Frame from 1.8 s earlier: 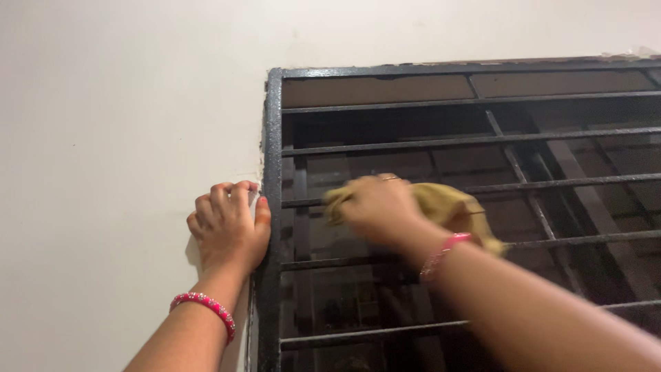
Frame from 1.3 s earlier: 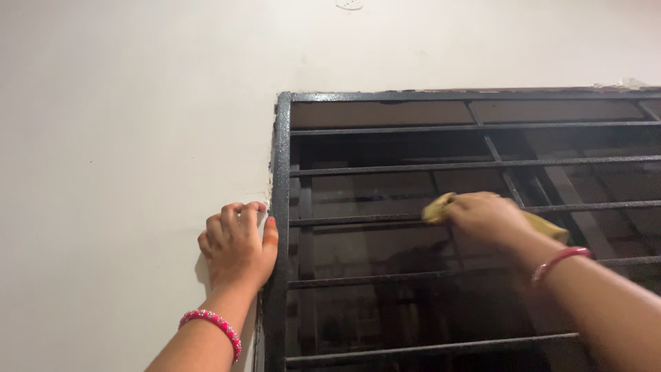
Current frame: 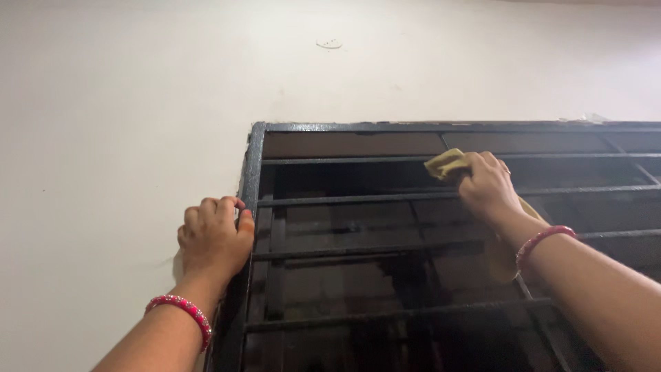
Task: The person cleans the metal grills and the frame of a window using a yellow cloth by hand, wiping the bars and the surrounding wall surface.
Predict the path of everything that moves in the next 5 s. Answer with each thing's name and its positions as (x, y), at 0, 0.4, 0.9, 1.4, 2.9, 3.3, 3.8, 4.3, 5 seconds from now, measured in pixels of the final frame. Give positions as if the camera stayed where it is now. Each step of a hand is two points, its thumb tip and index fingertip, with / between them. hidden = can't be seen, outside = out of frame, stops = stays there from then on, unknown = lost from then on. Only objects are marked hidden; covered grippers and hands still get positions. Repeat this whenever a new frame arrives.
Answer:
yellow cloth: (470, 178) (472, 197) (332, 196) (445, 196) (259, 152) (240, 183) (234, 189) (236, 304) outside
left hand: (247, 217)/(238, 208) (249, 203)/(239, 197) (248, 204)/(236, 198) (263, 193)/(238, 196) (214, 225)/(213, 225) (205, 211)/(206, 205) (205, 219)/(198, 197) (180, 316)/(184, 285) (157, 368)/(155, 347)
right hand: (470, 175)/(462, 163) (404, 180)/(422, 208) (281, 208)/(270, 194) (428, 204)/(424, 202) (236, 150)/(241, 136) (237, 204)/(232, 191) (238, 193)/(232, 178) (234, 335)/(232, 336) outside

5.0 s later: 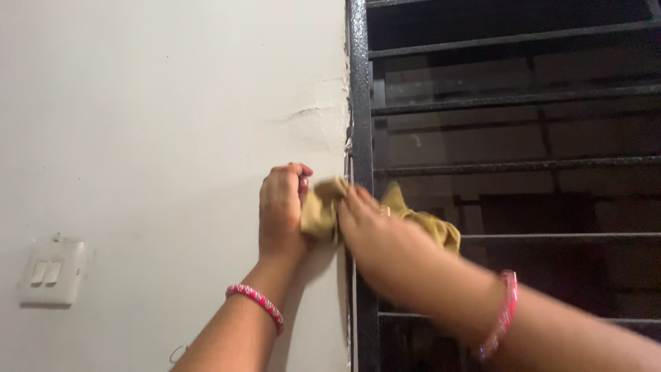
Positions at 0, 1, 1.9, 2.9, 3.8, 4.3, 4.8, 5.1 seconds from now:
yellow cloth: (362, 212) outside outside outside outside outside outside outside
left hand: (309, 188)/(306, 172) outside outside outside outside outside outside outside
right hand: (370, 239)/(352, 205) outside outside outside outside outside outside outside

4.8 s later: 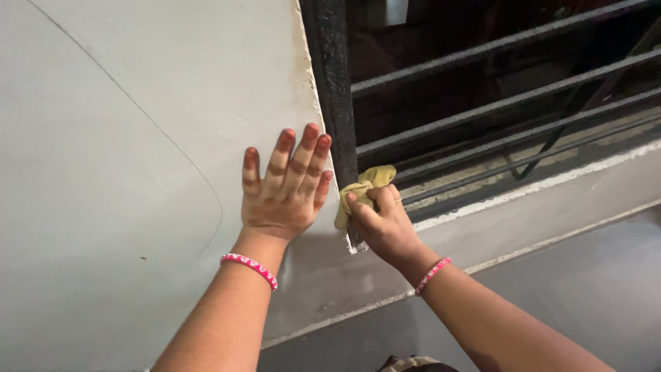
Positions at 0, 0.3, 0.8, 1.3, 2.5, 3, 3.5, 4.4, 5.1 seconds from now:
yellow cloth: (364, 192) (395, 238) (379, 230) (493, 201) (373, 239) (487, 201) (373, 230) (559, 240) (574, 171)
left hand: (324, 171)/(324, 135) (324, 169)/(325, 133) (359, 166)/(376, 141) (375, 156)/(380, 133) (377, 154)/(375, 134) (377, 153)/(376, 135) (377, 154)/(376, 133) (394, 153)/(392, 131) (596, 86)/(587, 69)
right hand: (352, 217)/(347, 194) (388, 250)/(375, 234) (386, 237)/(377, 214) (494, 220)/(501, 188) (376, 239)/(365, 232) (504, 223)/(474, 187) (377, 238)/(376, 240) (552, 222)/(541, 215) (607, 151)/(598, 144)

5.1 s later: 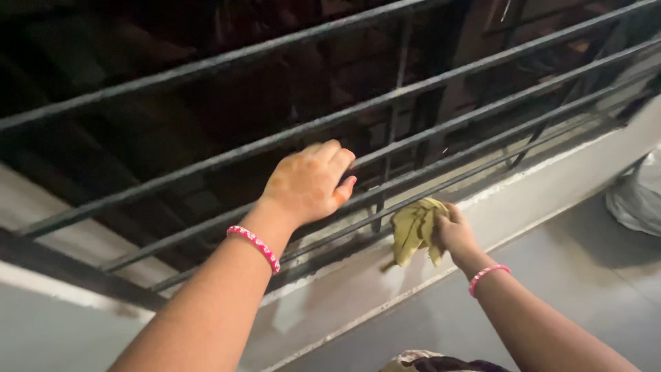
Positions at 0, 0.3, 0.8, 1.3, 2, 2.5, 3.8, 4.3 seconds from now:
yellow cloth: (417, 229) (416, 227) (422, 228) (441, 216) (483, 182) (437, 209) (583, 186) (553, 158)
left hand: (353, 183)/(346, 166) (370, 179)/(339, 172) (379, 154)/(349, 164) (423, 153)/(367, 152) (420, 150)/(370, 162) (416, 151)/(370, 165) (572, 104)/(581, 82) (609, 75)/(556, 84)
right hand: (438, 210)/(436, 202) (416, 217)/(417, 207) (421, 237)/(419, 226) (420, 225)/(425, 225) (479, 193)/(474, 185) (440, 215)/(430, 210) (617, 174)/(595, 173) (539, 166)/(532, 163)

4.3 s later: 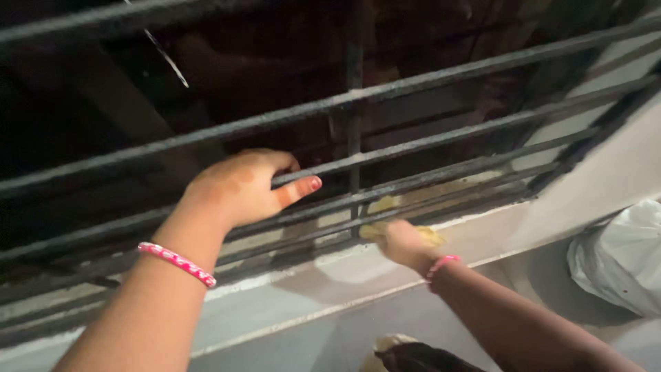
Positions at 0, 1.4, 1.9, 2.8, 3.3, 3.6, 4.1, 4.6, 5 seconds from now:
yellow cloth: (398, 229) (521, 202) (456, 217) outside (591, 155) outside (639, 199) outside outside
left hand: (321, 184)/(294, 173) (342, 170)/(312, 171) (343, 168)/(309, 168) (529, 128)/(540, 106) (592, 64)/(563, 33) (611, 40)/(557, 51) (610, 37)/(557, 50) (613, 39)/(562, 46) (615, 32)/(563, 40)
right hand: (377, 238)/(376, 231) (486, 203)/(469, 195) (450, 206)/(449, 202) outside (587, 152)/(593, 133) (648, 82)/outside outside/(656, 165) (659, 144)/(646, 143) outside

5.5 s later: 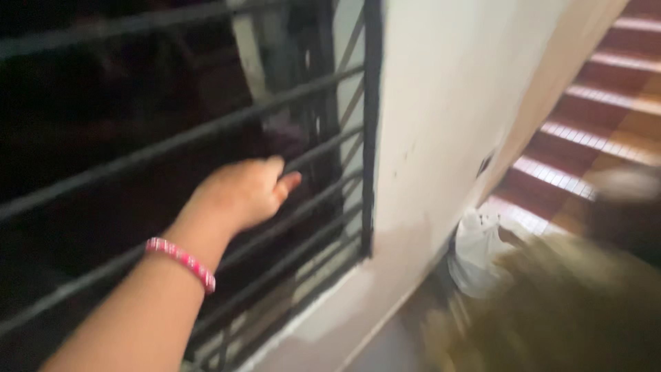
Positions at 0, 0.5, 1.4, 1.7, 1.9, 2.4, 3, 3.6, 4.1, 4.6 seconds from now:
yellow cloth: (547, 310) (381, 177) (374, 184) (360, 295) (361, 279) (375, 25) (358, 121) (367, 159) outside outside
left hand: (297, 187)/(273, 191) (292, 182)/(271, 191) (294, 177)/(273, 190) (289, 183)/(270, 193) (294, 187)/(275, 182) (282, 58)/(264, 5) (263, 30)/outside (252, 15)/(265, 25) outside outside
right hand: (450, 204)/(440, 202) (369, 169)/(377, 153) (368, 181)/(374, 162) (355, 285)/(359, 273) (372, 251)/(378, 239) (377, 45)/outside (375, 83)/(388, 57) (374, 156)/(369, 121) outside outside

